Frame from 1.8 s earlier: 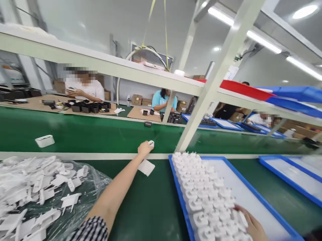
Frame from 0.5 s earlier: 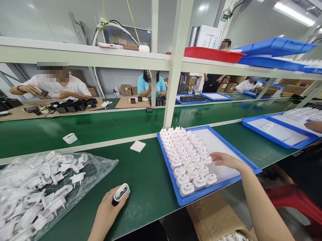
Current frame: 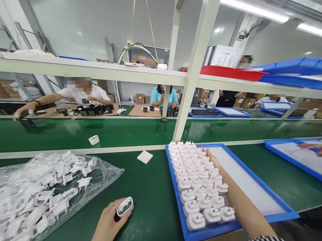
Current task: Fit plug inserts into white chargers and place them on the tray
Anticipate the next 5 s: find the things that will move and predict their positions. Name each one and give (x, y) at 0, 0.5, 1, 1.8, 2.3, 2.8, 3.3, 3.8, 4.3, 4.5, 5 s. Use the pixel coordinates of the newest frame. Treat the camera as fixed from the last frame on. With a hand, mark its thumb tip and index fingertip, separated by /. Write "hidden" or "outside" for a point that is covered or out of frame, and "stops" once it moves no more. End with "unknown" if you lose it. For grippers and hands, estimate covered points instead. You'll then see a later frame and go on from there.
white charger shell: (94, 140) (94, 140) (94, 140) (94, 140) (94, 140) (94, 140) (94, 140) (141, 137) (121, 147) (123, 171) (135, 178)
assembled white charger: (222, 189) (222, 189) (222, 189) (224, 188) (224, 189) (217, 180) (217, 178) hidden hidden hidden hidden
left hand: (128, 209)/(127, 200) (129, 210)/(128, 200) (129, 209)/(129, 200) (129, 211)/(128, 200) (129, 211)/(129, 200) (130, 212)/(129, 200) (129, 210)/(128, 201) (125, 214)/(130, 204) (126, 219)/(125, 199) (76, 206)/(81, 195) (86, 176)/(92, 172)
right hand: (206, 145)/(198, 146) (196, 141)/(193, 139) (192, 145)/(193, 143) (226, 199)/(219, 184) (222, 197)/(222, 189) (215, 188)/(206, 173) (226, 182)/(220, 165) (147, 137)/(148, 134) (126, 143)/(132, 144) (125, 166)/(130, 161) (133, 180)/(134, 166)

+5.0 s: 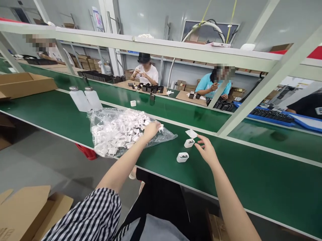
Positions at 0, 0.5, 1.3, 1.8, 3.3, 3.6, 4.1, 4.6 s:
white charger shell: (183, 157) (182, 158) (182, 157) (182, 155) (182, 159) (173, 156) stops
white charger shell: (133, 103) (133, 103) (133, 103) (133, 103) (133, 103) (133, 103) (133, 103) (182, 112)
white plug insert: (160, 127) (186, 152) (183, 154) (183, 152) (183, 155) (174, 153) stops
white plug insert: hidden hidden hidden hidden hidden (155, 125) (187, 139) (192, 140)
left hand: (161, 127)/(162, 127) (181, 153)/(180, 148) (182, 156)/(182, 151) (184, 157)/(182, 154) (164, 141)/(166, 138) (153, 127)/(153, 124) (179, 134)/(182, 135) (182, 115)/(180, 114)
right hand: (195, 141)/(194, 133) (187, 154)/(184, 152) (185, 155)/(181, 152) (185, 154)/(181, 151) (184, 156)/(181, 154) (178, 152)/(175, 146) (187, 139)/(185, 135) (193, 142)/(190, 139)

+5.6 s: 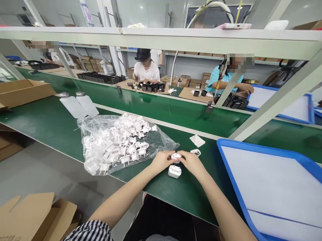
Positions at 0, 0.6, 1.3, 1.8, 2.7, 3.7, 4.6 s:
white charger shell: (195, 153) (195, 153) (195, 153) (195, 153) (190, 158) (188, 158) (191, 156)
white plug insert: hidden hidden (144, 143) (198, 148) (193, 153) stops
left hand: (175, 160)/(176, 153) (176, 165)/(170, 165) (144, 142)/(147, 142) (190, 149)/(193, 144) (189, 158)/(189, 153) stops
right hand: (178, 157)/(174, 154) (179, 162)/(176, 161) (181, 158)/(180, 147) (197, 151)/(196, 147) (193, 155)/(191, 153) (191, 154)/(191, 155) (194, 156)/(193, 156)

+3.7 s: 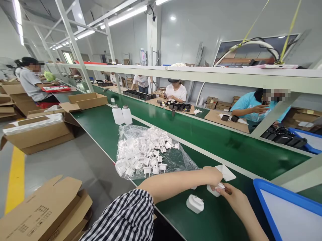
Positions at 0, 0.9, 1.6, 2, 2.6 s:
white charger shell: (195, 204) (195, 204) (195, 204) (195, 204) (201, 198)
white charger shell: (196, 186) (196, 186) (196, 186) (189, 182) (200, 188)
white charger shell: (214, 190) (217, 189) (214, 191) (199, 179) (200, 180)
white plug insert: (196, 201) (196, 201) (196, 201) (196, 201) (202, 196)
white plug insert: hidden hidden hidden (190, 178) (200, 186)
white plug insert: (219, 186) (220, 186) (217, 187) (201, 175) (199, 177)
left hand: (211, 190)/(215, 184) (213, 189)/(213, 184) (211, 184)/(214, 179) (191, 213)/(183, 170) (203, 209)/(192, 169)
right hand: (218, 187)/(218, 188) (221, 190)/(220, 189) (217, 192)/(217, 190) (201, 178)/(199, 173) (204, 175)/(197, 175)

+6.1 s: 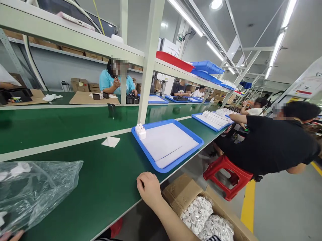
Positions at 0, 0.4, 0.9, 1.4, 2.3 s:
right hand: (140, 180)/(136, 182) (104, 177)/(108, 173) (78, 154)/(77, 156) (94, 147)/(98, 146) (56, 160)/(50, 156)

